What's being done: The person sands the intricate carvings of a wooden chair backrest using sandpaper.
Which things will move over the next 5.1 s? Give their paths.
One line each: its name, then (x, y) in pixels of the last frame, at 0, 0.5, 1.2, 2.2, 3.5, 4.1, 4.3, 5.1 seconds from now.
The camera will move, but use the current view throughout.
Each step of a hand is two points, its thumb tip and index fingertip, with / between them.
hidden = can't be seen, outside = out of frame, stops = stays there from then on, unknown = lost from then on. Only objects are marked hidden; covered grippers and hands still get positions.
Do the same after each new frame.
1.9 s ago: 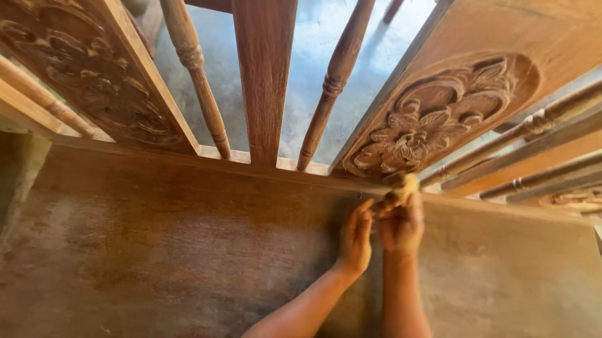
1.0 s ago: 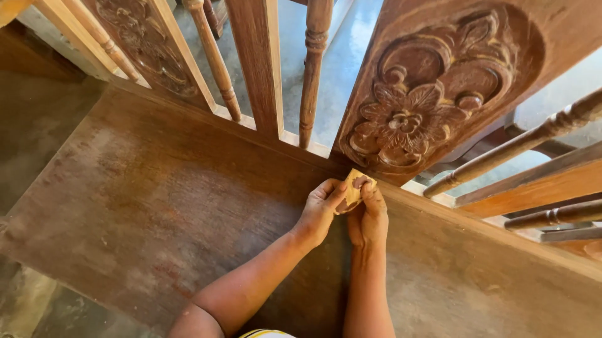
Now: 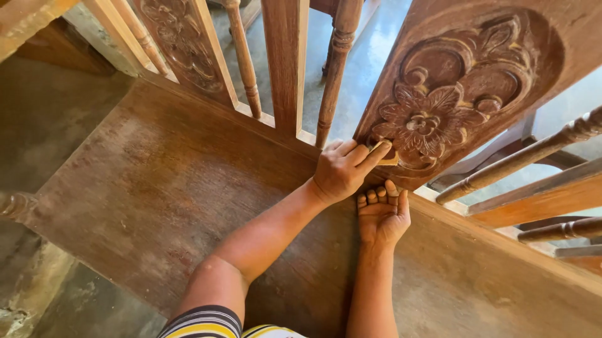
folded yellow-brown sandpaper: (386, 154) (383, 156) (384, 157) (368, 151) (365, 148) (375, 153) (364, 147) (357, 151)
left hand: (375, 152)/(390, 145) (370, 161)/(386, 149) (373, 159)/(389, 149) (355, 152)/(373, 139) (355, 139)/(369, 136) (366, 152)/(379, 142) (358, 142)/(371, 139) (343, 153)/(363, 143)
right hand: (408, 193)/(390, 183) (403, 188)/(388, 180) (399, 179)/(388, 190) (434, 203)/(424, 202) (438, 204)/(428, 202) (435, 202)/(425, 201) (435, 204)/(426, 202) (429, 202)/(420, 200)

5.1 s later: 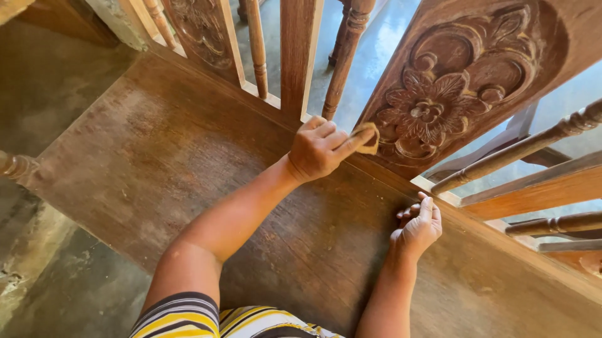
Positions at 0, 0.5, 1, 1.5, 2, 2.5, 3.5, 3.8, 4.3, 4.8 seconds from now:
folded yellow-brown sandpaper: (368, 138) (418, 163) (417, 159) (422, 159) (399, 154) (407, 161) (408, 154) (413, 162) (409, 149) (403, 152)
left hand: (354, 139)/(375, 130) (406, 179)/(419, 165) (423, 179)/(432, 162) (430, 178)/(435, 165) (395, 157)/(407, 147) (398, 166)/(414, 153) (398, 159)/(416, 143) (405, 172)/(421, 160) (396, 147)/(422, 138) (389, 153)/(410, 141)

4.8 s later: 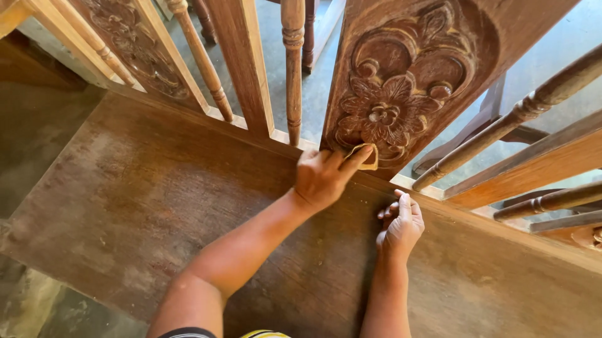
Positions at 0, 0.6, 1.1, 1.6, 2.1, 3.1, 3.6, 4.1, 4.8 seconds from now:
folded yellow-brown sandpaper: (366, 157) (375, 155) (374, 152) (376, 160) (329, 160) (392, 168) (362, 168) (358, 168) (344, 156)
left hand: (353, 160)/(370, 146) (375, 162)/(381, 143) (365, 159)/(383, 140) (364, 173)/(384, 154) (319, 163)/(334, 151) (383, 173)/(404, 162) (347, 169)/(370, 162) (347, 169)/(368, 161) (335, 157)/(351, 146)

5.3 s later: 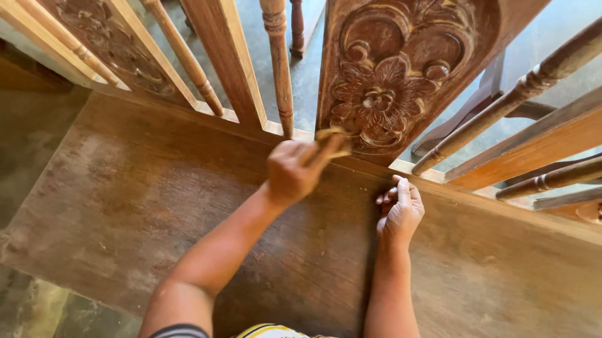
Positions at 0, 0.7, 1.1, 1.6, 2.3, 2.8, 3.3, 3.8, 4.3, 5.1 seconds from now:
folded yellow-brown sandpaper: (334, 143) (383, 146) (362, 137) (343, 139) (346, 105) (362, 79) (349, 39) (335, 50) (328, 146) (372, 167)
left hand: (323, 150)/(337, 135) (381, 156)/(390, 136) (354, 148)/(369, 132) (334, 149)/(347, 133) (330, 119)/(352, 96) (352, 95)/(370, 72) (350, 61)/(341, 35) (333, 72)/(331, 42) (328, 155)/(333, 140) (358, 170)/(377, 161)

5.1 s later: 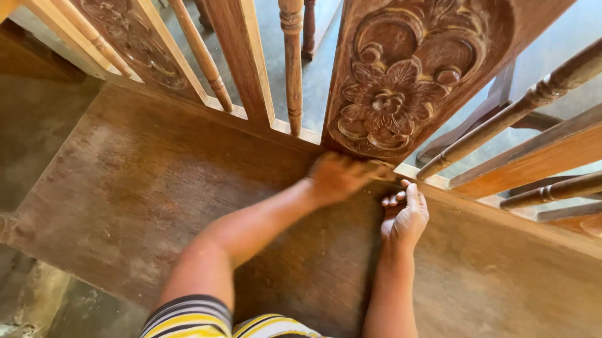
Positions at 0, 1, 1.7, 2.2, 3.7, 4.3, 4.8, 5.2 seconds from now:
folded yellow-brown sandpaper: (380, 170) (385, 166) (389, 166) (385, 171) (355, 154) (337, 145) (326, 155) (333, 154)
left hand: (366, 172)/(386, 164) (375, 169)/(393, 161) (378, 163)/(394, 159) (378, 165)/(385, 162) (345, 151)/(360, 148) (327, 144)/(339, 142) (319, 148)/(332, 151) (322, 153)/(338, 150)

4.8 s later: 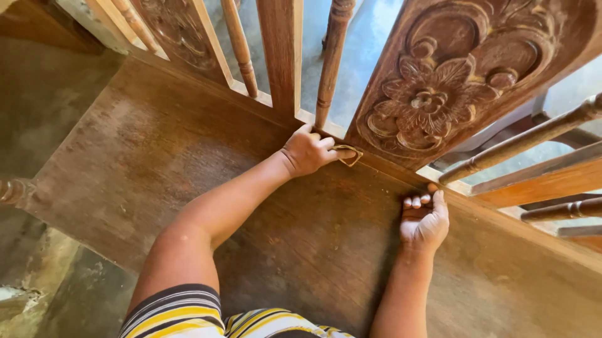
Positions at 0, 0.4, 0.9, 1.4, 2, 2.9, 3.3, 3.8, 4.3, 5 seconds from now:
folded yellow-brown sandpaper: (349, 155) (356, 154) (358, 136) (361, 159) (361, 145) (373, 179) (370, 180) (375, 195) (432, 147) (442, 88)
left hand: (342, 147)/(356, 151) (345, 152)/(362, 150) (344, 144)/(365, 131) (349, 166)/(366, 154) (355, 156)/(366, 139) (362, 180)/(366, 178) (356, 174)/(359, 177) (379, 190)/(376, 198) (388, 197)/(384, 205) (392, 215)/(392, 219)
right hand: (443, 191)/(434, 186) (443, 191)/(433, 185) (445, 190)/(435, 185) (443, 191)/(433, 185) (442, 192)/(432, 186) (388, 201)/(375, 183) (377, 192)/(374, 193) (388, 194)/(383, 191) (419, 146)/(428, 155) (430, 101)/(419, 90)

